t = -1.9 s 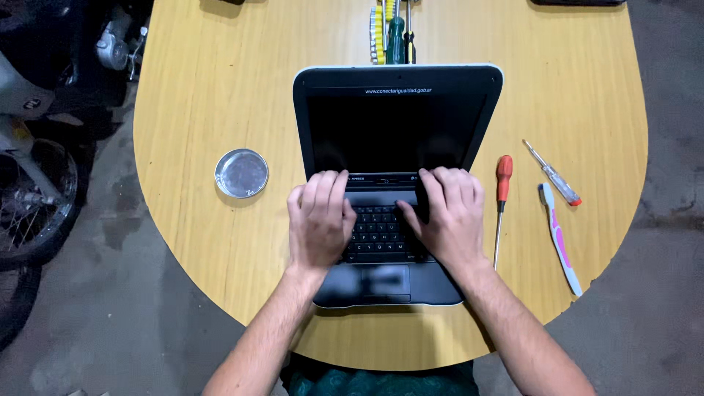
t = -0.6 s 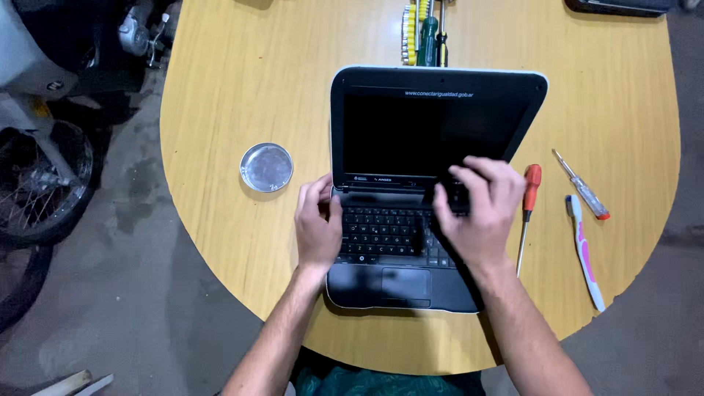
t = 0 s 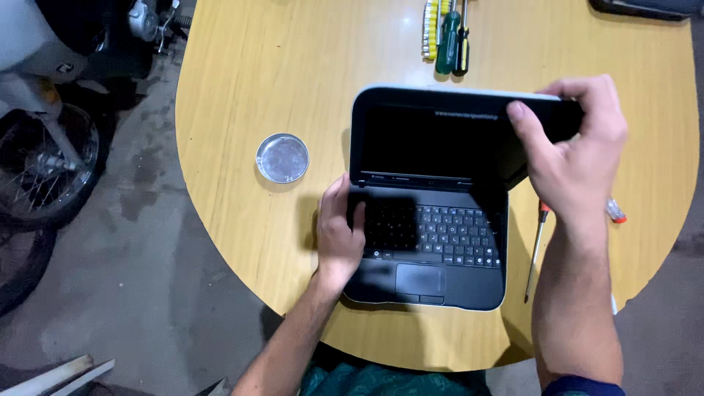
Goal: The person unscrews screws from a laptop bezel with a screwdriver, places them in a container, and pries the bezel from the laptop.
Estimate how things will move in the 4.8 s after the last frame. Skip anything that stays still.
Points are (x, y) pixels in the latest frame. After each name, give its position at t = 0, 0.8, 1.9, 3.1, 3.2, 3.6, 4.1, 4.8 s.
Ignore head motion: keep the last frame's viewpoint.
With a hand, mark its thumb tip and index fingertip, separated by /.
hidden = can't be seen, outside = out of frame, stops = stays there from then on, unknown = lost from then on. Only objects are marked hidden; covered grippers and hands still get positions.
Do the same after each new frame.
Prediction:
small black and white laptop: (431, 196) (434, 204) (435, 203) (433, 202) (431, 202) (432, 202) (436, 199) (458, 210)
black plastic screen bezel: (451, 140) (458, 150) (459, 151) (446, 150) (444, 150) (444, 149) (445, 152) (463, 154)
left hand: (358, 204)/(348, 177) (401, 220)/(405, 182) (368, 189)/(344, 170) (478, 199)/(493, 185) (483, 191)/(494, 187) (494, 191)/(496, 195) (471, 204)/(476, 186) (491, 154)/(504, 126)
right hand: (518, 104)/(546, 103) (416, 225)/(443, 184) (459, 202)/(472, 187) (505, 184)/(520, 183) (507, 185)/(521, 186) (509, 187)/(531, 180) (524, 175)/(555, 158) (570, 153)/(598, 133)

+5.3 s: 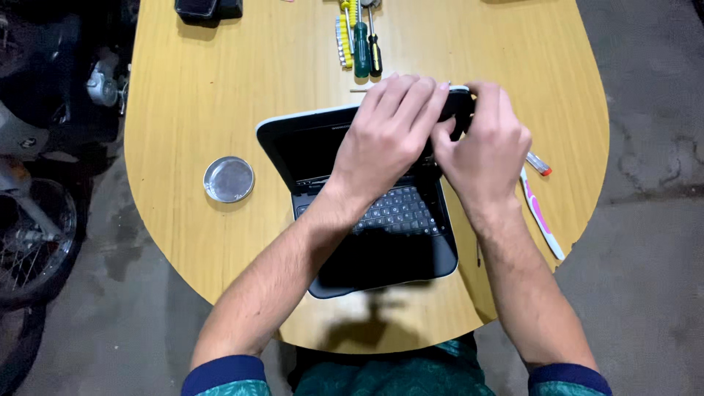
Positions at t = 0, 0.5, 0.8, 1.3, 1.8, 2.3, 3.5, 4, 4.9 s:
small black and white laptop: (372, 192) (364, 195) (355, 197) (356, 201) (359, 195) (360, 194) (356, 196) (355, 199) (364, 199)
black plastic screen bezel: (368, 137) (355, 145) (341, 146) (342, 157) (357, 154) (362, 152) (351, 149) (347, 152) (355, 158)
left hand: (443, 104)/(440, 84) (319, 128)/(304, 110) (302, 118)/(305, 117) (313, 129)/(313, 118) (270, 142)/(253, 120) (255, 123)/(275, 119) (243, 134)/(264, 152) (254, 136)/(269, 150) (272, 137)/(272, 143)
right hand: (456, 118)/(471, 88) (364, 120)/(374, 99) (362, 100)/(362, 101) (356, 118)/(368, 140) (357, 129)/(361, 122) (318, 136)/(353, 110) (263, 136)/(271, 136) (256, 139)/(255, 119) (256, 140)/(270, 138)

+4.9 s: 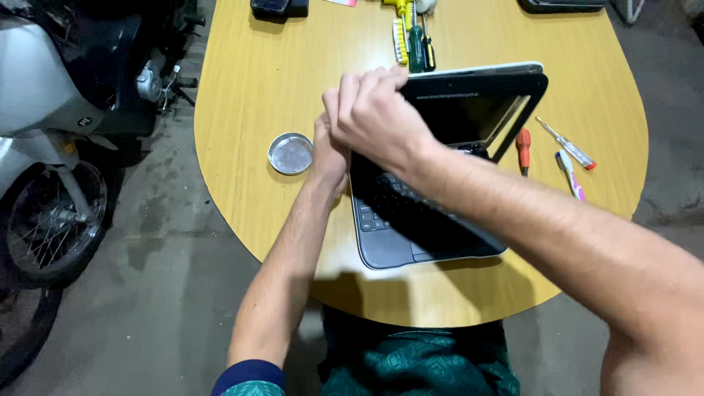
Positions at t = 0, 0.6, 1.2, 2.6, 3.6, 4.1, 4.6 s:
black plastic screen bezel: (435, 121) (437, 181) (411, 188) (476, 242) (485, 253) (500, 259) (543, 229)
left hand: (357, 100)/(357, 105) (344, 120)/(341, 100) (328, 204)/(351, 219) (366, 229)/(367, 223) (364, 229)/(371, 223) (402, 216)/(410, 205) (442, 199)/(449, 191)
right hand: (348, 97)/(359, 97) (354, 96)/(358, 94) (470, 177)/(505, 119) (542, 212)/(549, 212) (590, 237)/(593, 250) (598, 264)/(600, 243) (620, 213)/(621, 221)

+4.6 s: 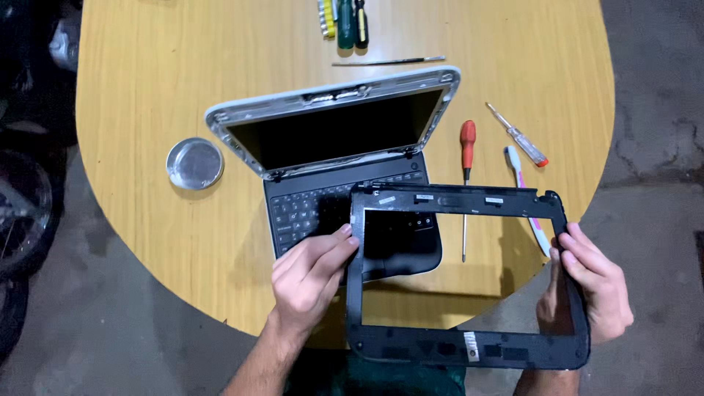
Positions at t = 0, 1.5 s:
black plastic screen bezel: (465, 275) (130, 89)
left hand: (350, 246)/(354, 242) (46, 126)/(51, 118)
right hand: (559, 243)/(558, 255) (310, 236)/(310, 224)

